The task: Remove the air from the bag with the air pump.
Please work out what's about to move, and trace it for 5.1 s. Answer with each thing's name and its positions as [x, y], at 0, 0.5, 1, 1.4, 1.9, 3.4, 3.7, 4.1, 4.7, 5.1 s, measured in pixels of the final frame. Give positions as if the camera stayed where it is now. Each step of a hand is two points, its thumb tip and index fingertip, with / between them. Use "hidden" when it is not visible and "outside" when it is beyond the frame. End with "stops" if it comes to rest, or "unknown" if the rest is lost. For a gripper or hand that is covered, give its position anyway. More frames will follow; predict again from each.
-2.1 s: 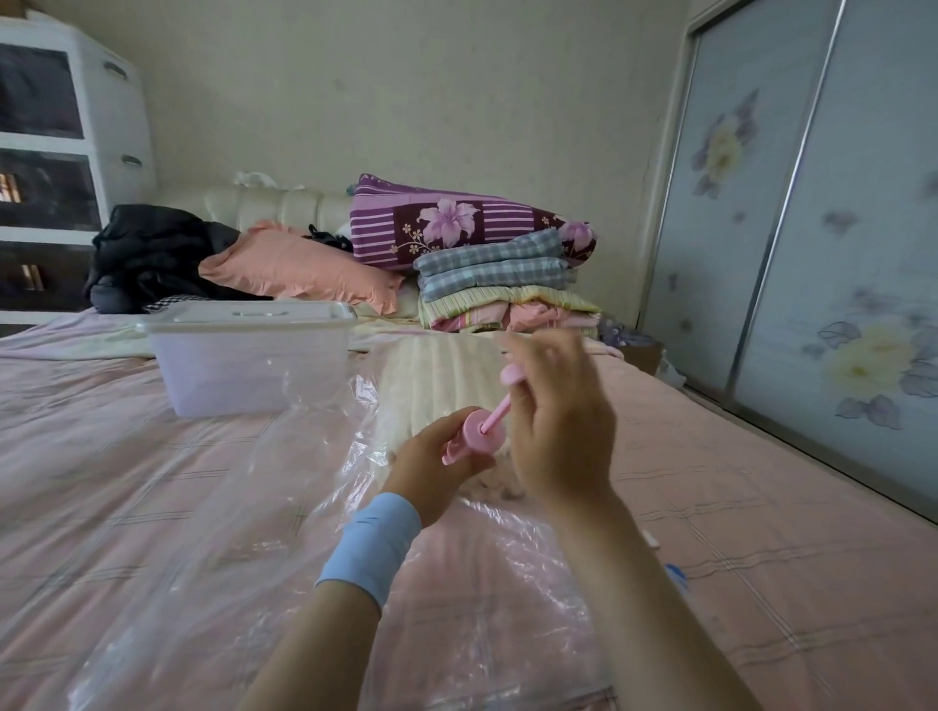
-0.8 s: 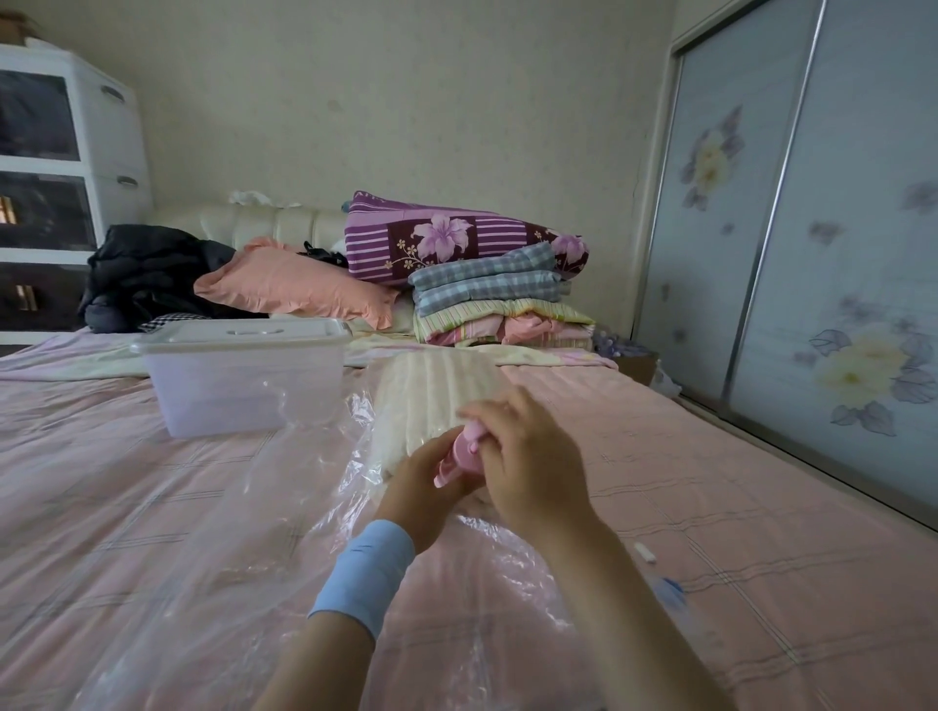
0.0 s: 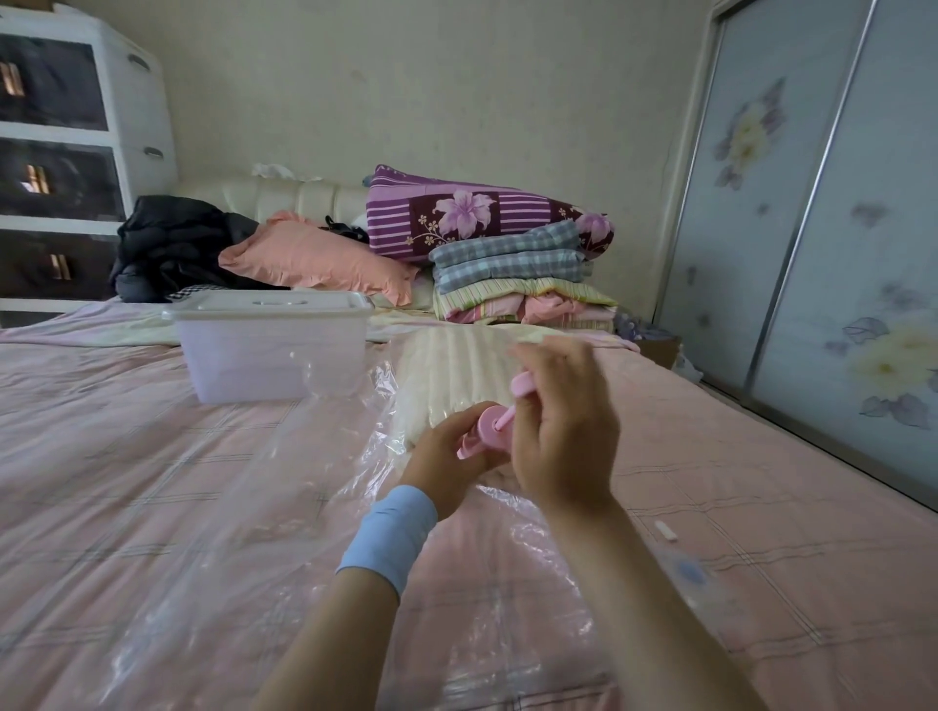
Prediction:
pink hand air pump: [495, 430] [499, 428] [494, 425] [493, 420] [496, 422] [488, 420] [484, 432] [487, 425] [459, 434] [423, 403]
left hand: [505, 455]/[511, 421] [519, 456]/[518, 412] [507, 453]/[510, 418] [509, 452]/[504, 407] [514, 452]/[507, 404] [501, 450]/[497, 404] [508, 452]/[504, 418] [507, 454]/[506, 417] [465, 408]/[472, 387] [397, 292]/[403, 281]
right hand: [529, 376]/[513, 347] [530, 372]/[514, 347] [521, 372]/[504, 341] [564, 305]/[547, 280] [572, 308]/[552, 287] [541, 320]/[515, 302] [501, 418]/[477, 407] [513, 400]/[487, 376] [423, 442]/[433, 414] [404, 434]/[424, 395]

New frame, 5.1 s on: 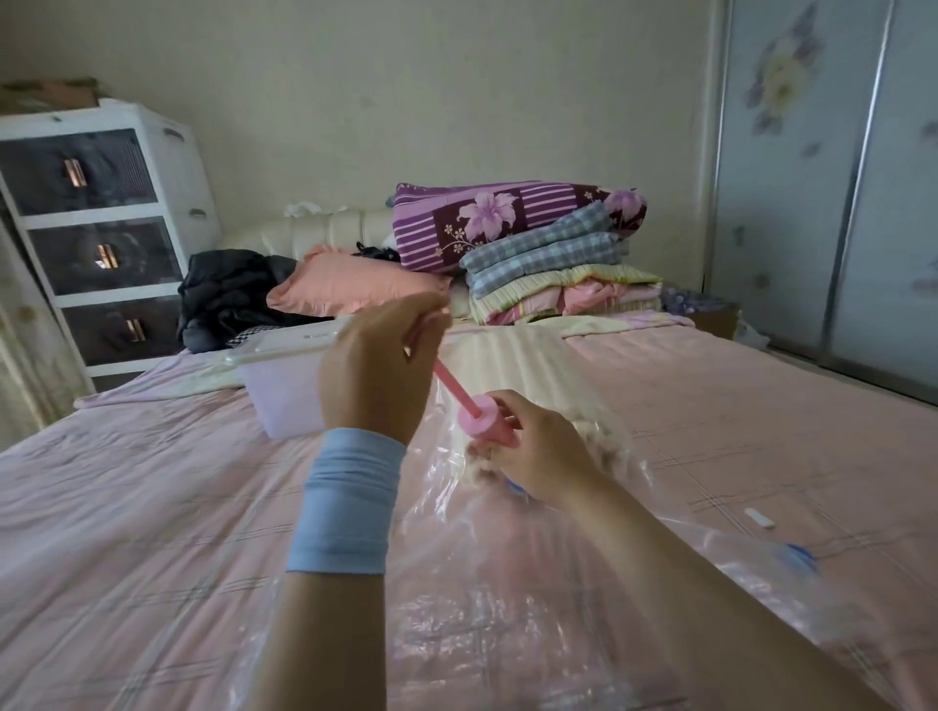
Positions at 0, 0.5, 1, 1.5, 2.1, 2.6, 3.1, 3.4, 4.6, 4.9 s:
left hand: [439, 310]/[443, 298] [417, 326]/[425, 305] [444, 324]/[453, 317] [433, 334]/[451, 329] [406, 313]/[412, 300] [415, 327]/[426, 314] [422, 325]/[436, 315] [465, 395]/[481, 388] [449, 362]/[464, 358] [455, 393]/[471, 386]
right hand: [465, 448]/[478, 407] [449, 442]/[468, 406] [472, 439]/[483, 412] [468, 445]/[481, 413] [470, 449]/[480, 419] [469, 448]/[477, 418] [472, 452]/[479, 417] [474, 448]/[478, 427] stops

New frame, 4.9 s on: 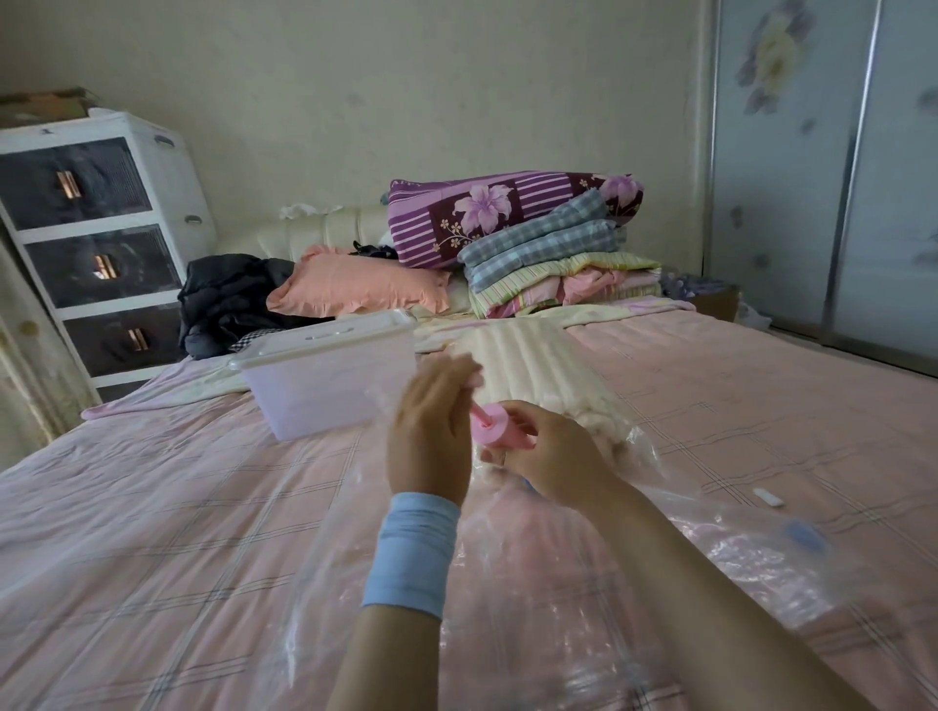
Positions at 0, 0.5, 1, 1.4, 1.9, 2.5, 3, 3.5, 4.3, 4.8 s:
left hand: [460, 386]/[476, 379] [478, 387]/[494, 380] [473, 387]/[486, 381] [427, 325]/[440, 314] [425, 301]/[435, 286] [465, 387]/[482, 383] [462, 388]/[483, 385] [461, 382]/[480, 371] [425, 309]/[437, 294] [439, 316]/[452, 308]

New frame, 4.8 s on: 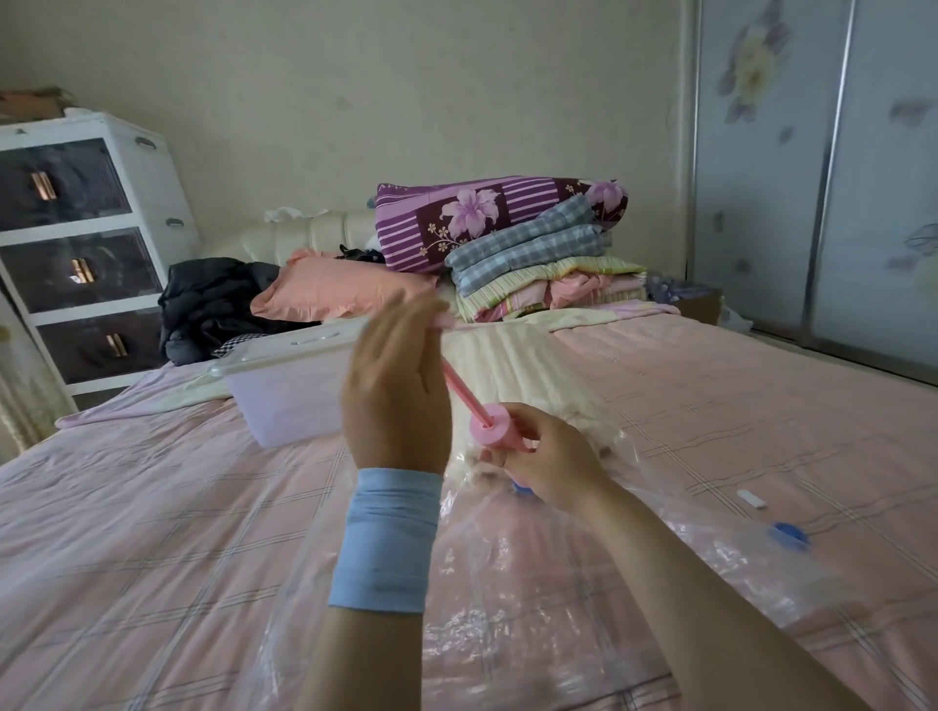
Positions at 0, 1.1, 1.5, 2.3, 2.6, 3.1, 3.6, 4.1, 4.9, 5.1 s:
pink hand air pump: [492, 427] [497, 428] [498, 428] [500, 433] [503, 427] [499, 426] [499, 427] [507, 436] [561, 417] [561, 420]
left hand: [426, 321]/[439, 313] [430, 329]/[441, 316] [435, 323]/[448, 311] [473, 395]/[485, 392] [442, 302]/[457, 294] [440, 306]/[453, 297] [459, 336]/[468, 327] [502, 424]/[499, 370] [578, 441]/[567, 399] [576, 444]/[562, 398]
right hand: [479, 454]/[487, 416] [484, 457]/[490, 422] [483, 455]/[490, 419] [478, 459]/[484, 426] [486, 454]/[493, 419] [487, 452]/[492, 423] [484, 457]/[490, 422] [488, 456]/[486, 418] [576, 347]/[558, 341] [600, 306]/[570, 274]

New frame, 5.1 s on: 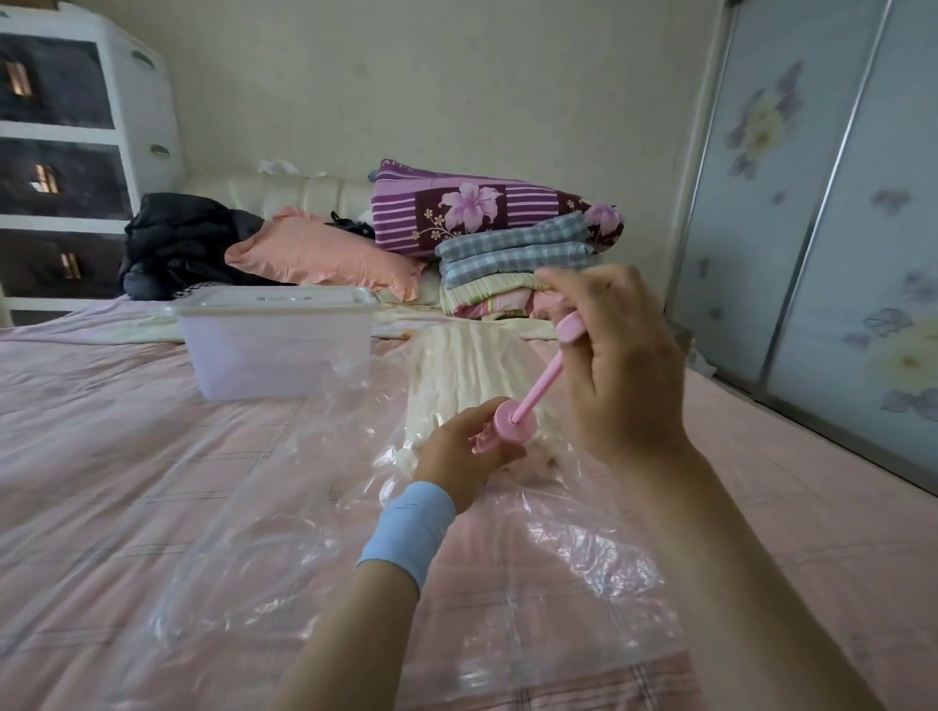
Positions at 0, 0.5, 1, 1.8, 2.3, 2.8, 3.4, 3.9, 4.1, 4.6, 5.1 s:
right hand: [572, 310]/[550, 273] [573, 319]/[547, 297] [573, 310]/[553, 285] [516, 377]/[500, 353] [513, 380]/[497, 362] [515, 381]/[500, 363] [569, 314]/[547, 297] [551, 301]/[533, 291] [519, 395]/[505, 377] [520, 391]/[505, 371] [534, 373]/[514, 346]

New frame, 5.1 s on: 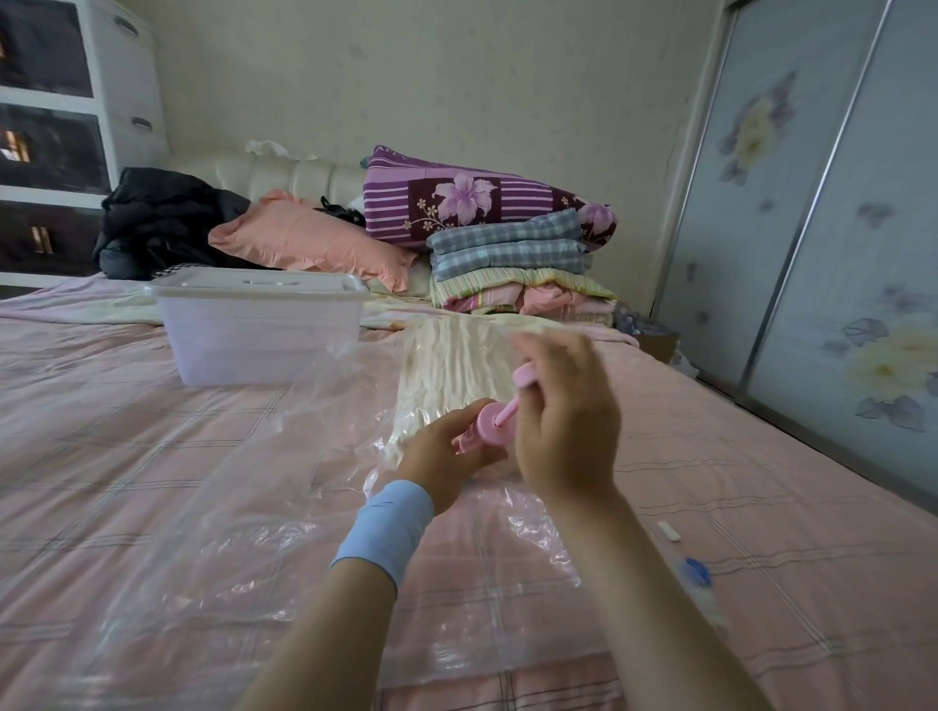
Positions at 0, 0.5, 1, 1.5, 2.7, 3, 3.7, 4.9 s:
pink hand air pump: [495, 424] [491, 421] [491, 419] [491, 422] [479, 430] [483, 417] [474, 422] [436, 404]
left hand: [506, 451]/[503, 410] [498, 449]/[499, 408] [502, 448]/[499, 403] [505, 451]/[500, 403] [495, 446]/[498, 421] [493, 446]/[492, 402] [464, 382]/[479, 360] [364, 264]/[387, 256]
right hand: [531, 367]/[511, 339] [534, 348]/[516, 316] [539, 329]/[519, 310] [549, 322]/[533, 297] [492, 414]/[471, 396] [542, 306]/[519, 284] [455, 428]/[502, 355] [405, 426]/[426, 400]

